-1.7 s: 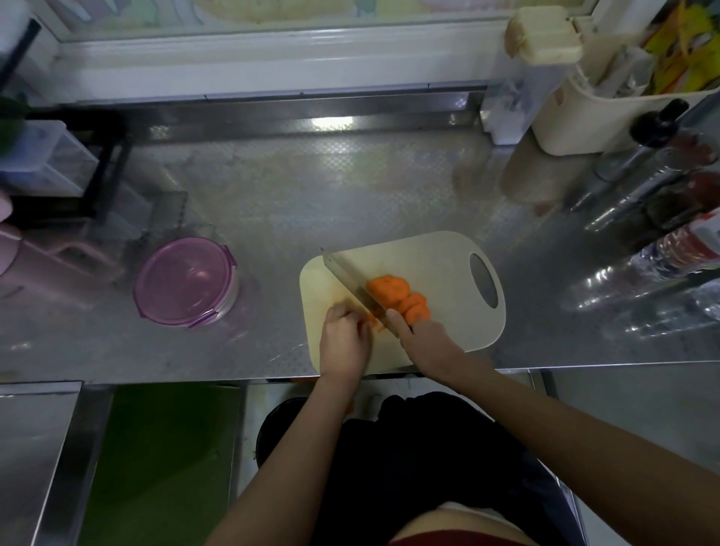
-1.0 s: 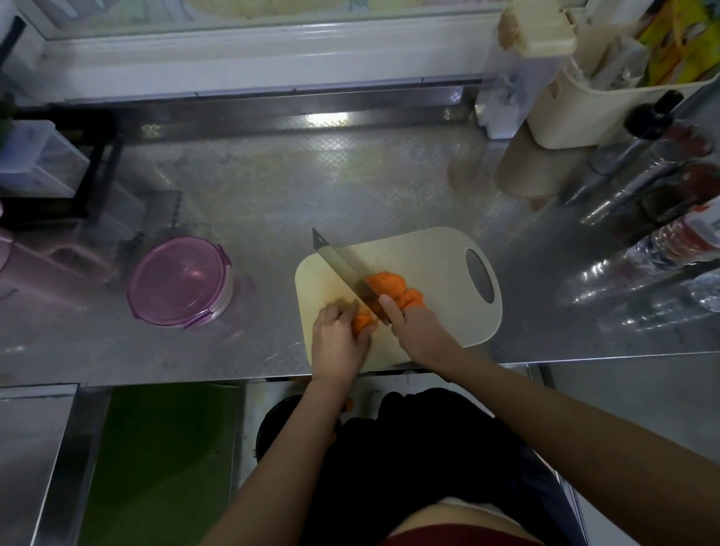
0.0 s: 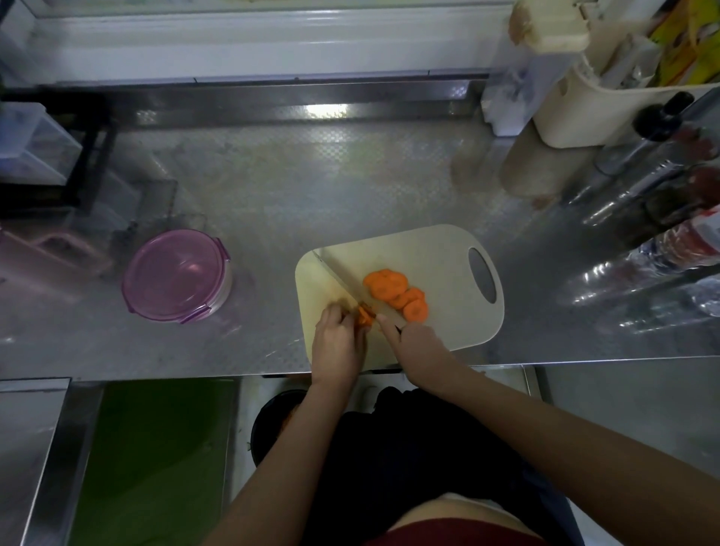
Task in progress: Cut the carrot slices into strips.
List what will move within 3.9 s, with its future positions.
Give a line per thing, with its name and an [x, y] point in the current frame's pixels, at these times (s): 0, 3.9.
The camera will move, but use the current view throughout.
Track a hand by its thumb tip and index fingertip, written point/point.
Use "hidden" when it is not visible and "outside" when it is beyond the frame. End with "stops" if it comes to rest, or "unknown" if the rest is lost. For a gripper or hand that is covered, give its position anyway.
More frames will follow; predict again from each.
chopped carrot pieces: [363, 316] [351, 329]
right hand: [403, 336]/[408, 295] [381, 314]/[387, 336]

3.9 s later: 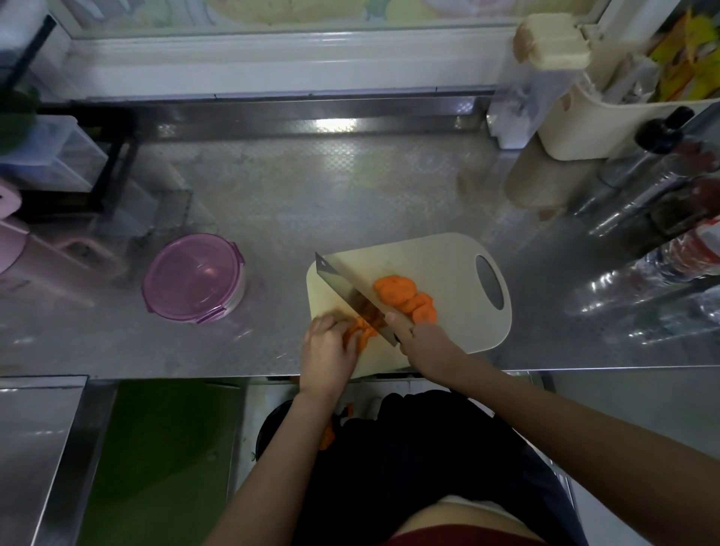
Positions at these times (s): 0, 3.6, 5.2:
left hand: [360, 329]/[356, 320] [354, 337]/[340, 307] [361, 328]/[354, 314]
right hand: [391, 317]/[397, 337] [378, 302]/[390, 306] [394, 316]/[405, 356]

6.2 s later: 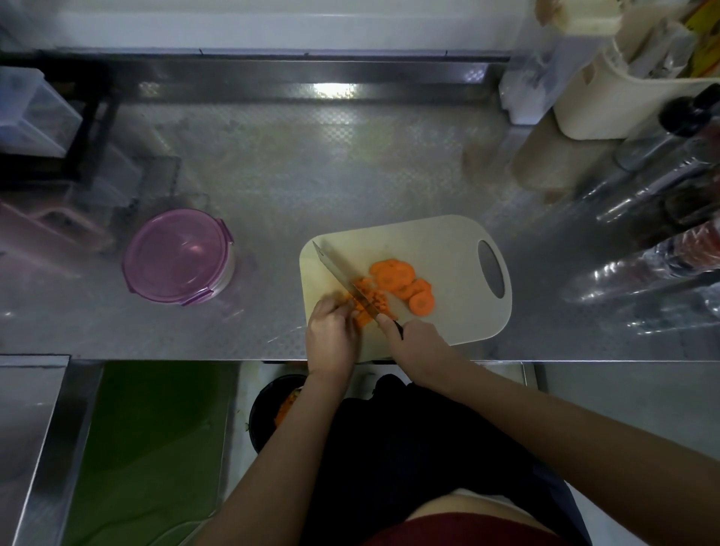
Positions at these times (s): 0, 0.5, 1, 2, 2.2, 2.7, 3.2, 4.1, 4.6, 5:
kitchen knife: [356, 292] [354, 282] [362, 293] [352, 291] [354, 291] [341, 290] [370, 259] [382, 280] [365, 283] [356, 295]
left hand: [350, 320]/[350, 308] [353, 313]/[349, 299] [349, 316]/[348, 302] [343, 315]/[346, 308] [341, 314]/[346, 306] [342, 315]/[347, 313] [348, 316]/[349, 299] [376, 329]/[368, 318] [353, 316]/[344, 308] [344, 310]/[338, 297]
right hand: [380, 311]/[397, 350] [380, 297]/[380, 321] [387, 308]/[402, 350] [376, 316]/[395, 355] [376, 312]/[381, 320] [359, 303]/[367, 323] [391, 271]/[403, 318] [402, 295]/[413, 332] [390, 301]/[399, 334] [379, 309]/[392, 346]

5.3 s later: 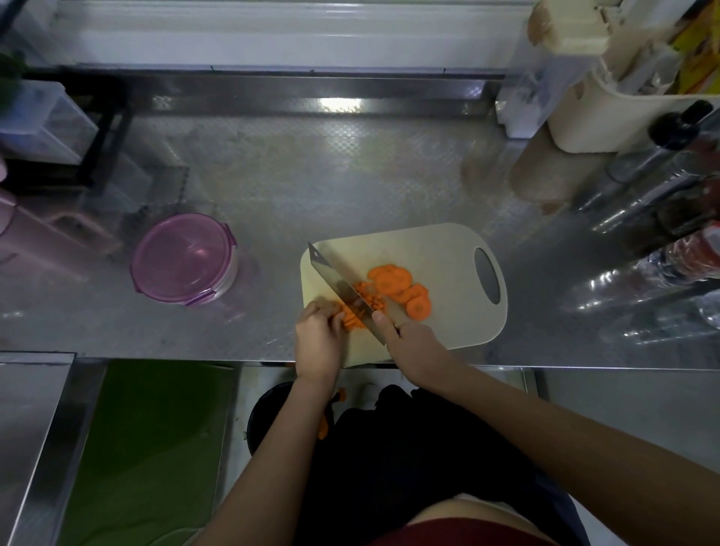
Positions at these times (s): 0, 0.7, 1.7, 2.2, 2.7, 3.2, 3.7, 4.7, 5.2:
kitchen knife: [352, 298] [338, 294] [342, 296] [333, 301] [330, 295] [340, 286] [330, 303] [328, 297] [327, 313]
left hand: [338, 313]/[339, 308] [334, 314]/[335, 319] [337, 318]/[330, 307] [332, 315]/[330, 316] [332, 315]/[328, 315] [335, 318]/[331, 305] [329, 331]/[326, 325] [329, 331]/[327, 321] [327, 329]/[325, 331]
right hand: [376, 310]/[388, 350] [360, 312]/[368, 338] [371, 304]/[362, 303] [360, 319]/[370, 352] [346, 305]/[354, 332] [362, 297]/[360, 319] [355, 316]/[352, 329] [348, 303]/[356, 331] [344, 326]/[363, 355]

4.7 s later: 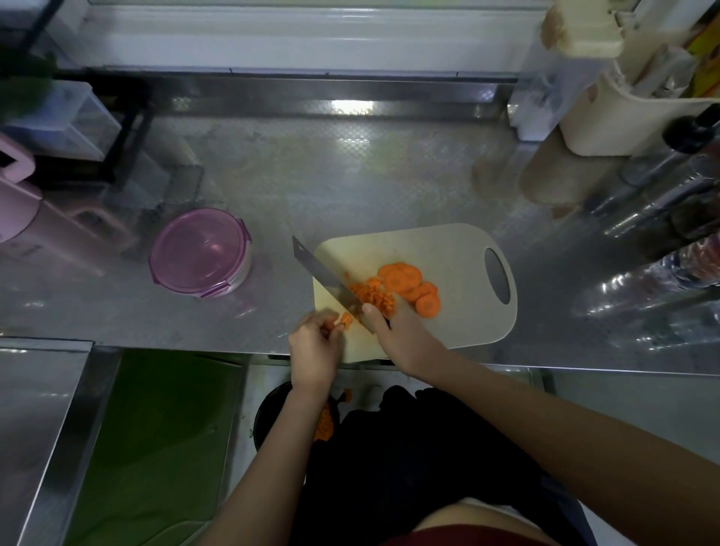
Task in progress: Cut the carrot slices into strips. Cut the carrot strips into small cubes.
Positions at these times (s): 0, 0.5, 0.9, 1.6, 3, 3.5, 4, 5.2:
kitchen knife: [339, 292] [337, 308] [340, 290] [436, 246] [354, 304] [378, 290] [374, 279] [361, 284]
chopped carrot pieces: [371, 299] [371, 299] [371, 299] [371, 299] [371, 299] [388, 275] stops
small stack of carrot slices: [399, 277] [399, 277] [399, 277] [402, 276] [289, 274] [327, 298] [327, 301] [347, 309]
left hand: [338, 326]/[337, 317] [337, 324]/[335, 326] [337, 327]/[340, 325] [395, 278]/[397, 243] [298, 278]/[291, 273] [335, 301]/[328, 296] [335, 303]/[329, 301] [356, 314]/[349, 299]
right hand: [359, 297]/[366, 327] [354, 321]/[372, 351] [362, 302]/[363, 322] [453, 266]/[450, 309] [374, 311]/[390, 344] [398, 298]/[394, 313] [393, 286]/[394, 314] [381, 302]/[392, 338]

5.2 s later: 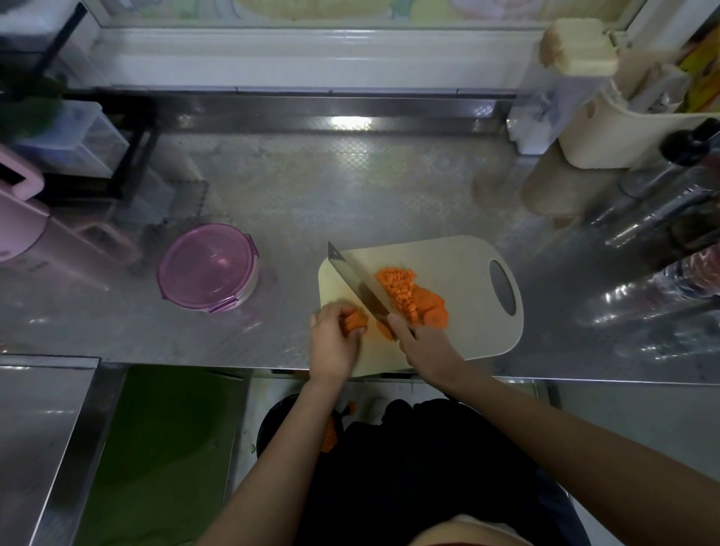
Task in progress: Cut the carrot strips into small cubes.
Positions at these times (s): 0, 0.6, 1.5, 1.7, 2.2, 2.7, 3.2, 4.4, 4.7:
kitchen knife: [369, 297] [388, 295] [392, 294] [384, 294] [369, 295] [370, 293] [374, 290] [387, 303] [376, 295]
small stack of carrot slices: [354, 322] [358, 314] [358, 315] [357, 314] [360, 318] [363, 320] [369, 320] stops
left hand: [363, 327]/[356, 312] [367, 316]/[354, 301] [367, 315]/[362, 311] [357, 311]/[354, 297] [362, 317]/[349, 307] [353, 305]/[350, 310] [367, 309]/[360, 316] [368, 314]/[364, 310] [368, 314]/[365, 310]
right hand: [389, 315]/[401, 351] [406, 309]/[410, 345] [410, 309]/[416, 325] [403, 312]/[413, 348] [383, 313]/[383, 340] [388, 311]/[395, 349] [390, 308]/[403, 351] [407, 312]/[418, 350] [393, 311]/[393, 341]

